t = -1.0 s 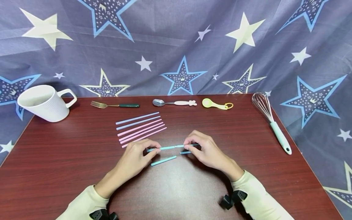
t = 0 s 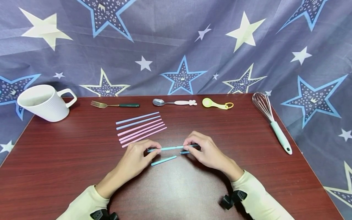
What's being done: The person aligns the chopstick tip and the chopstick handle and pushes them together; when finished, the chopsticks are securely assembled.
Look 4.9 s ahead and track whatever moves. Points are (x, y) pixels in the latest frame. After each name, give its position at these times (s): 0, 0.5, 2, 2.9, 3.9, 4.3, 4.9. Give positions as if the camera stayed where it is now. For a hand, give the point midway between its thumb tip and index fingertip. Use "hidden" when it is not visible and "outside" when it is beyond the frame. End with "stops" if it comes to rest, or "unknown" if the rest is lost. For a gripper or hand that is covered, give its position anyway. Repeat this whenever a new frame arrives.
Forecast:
teal chopstick handle: (162, 149) (162, 149) (161, 150) (161, 150) (143, 144) (137, 144) (136, 145)
teal chopstick tip: (186, 146) (186, 147) (185, 147) (185, 148) (166, 137) (159, 134) (159, 135)
left hand: (158, 149) (158, 150) (159, 152) (158, 151) (130, 147) (125, 148) (126, 148)
right hand: (181, 147) (179, 149) (179, 149) (177, 149) (187, 148) (187, 152) (187, 151)

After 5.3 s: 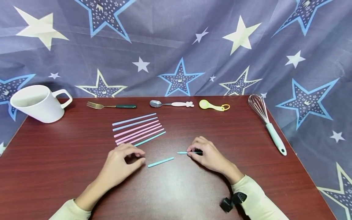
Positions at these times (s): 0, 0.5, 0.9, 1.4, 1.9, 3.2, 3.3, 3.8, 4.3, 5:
teal chopstick handle: (161, 162) (160, 161) (160, 161) (158, 156) (155, 147) (158, 148) (158, 148) (158, 148) (158, 149) (151, 146)
teal chopstick tip: (189, 153) (188, 152) (188, 153) (190, 150) (189, 145) (185, 146) (184, 146) (183, 147) (184, 147) (179, 141)
left hand: (141, 156) (156, 163) (155, 161) (153, 156) (150, 147) (153, 149) (153, 149) (153, 149) (154, 149) (147, 146)
right hand: (183, 152) (183, 152) (184, 153) (185, 150) (185, 145) (180, 146) (180, 146) (179, 148) (179, 147) (186, 141)

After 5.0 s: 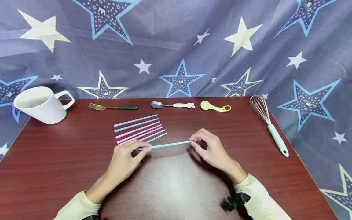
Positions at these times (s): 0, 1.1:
teal chopstick handle: (153, 147) (138, 152)
teal chopstick tip: (181, 142) (162, 143)
left hand: (148, 147) (123, 158)
right hand: (187, 142) (168, 138)

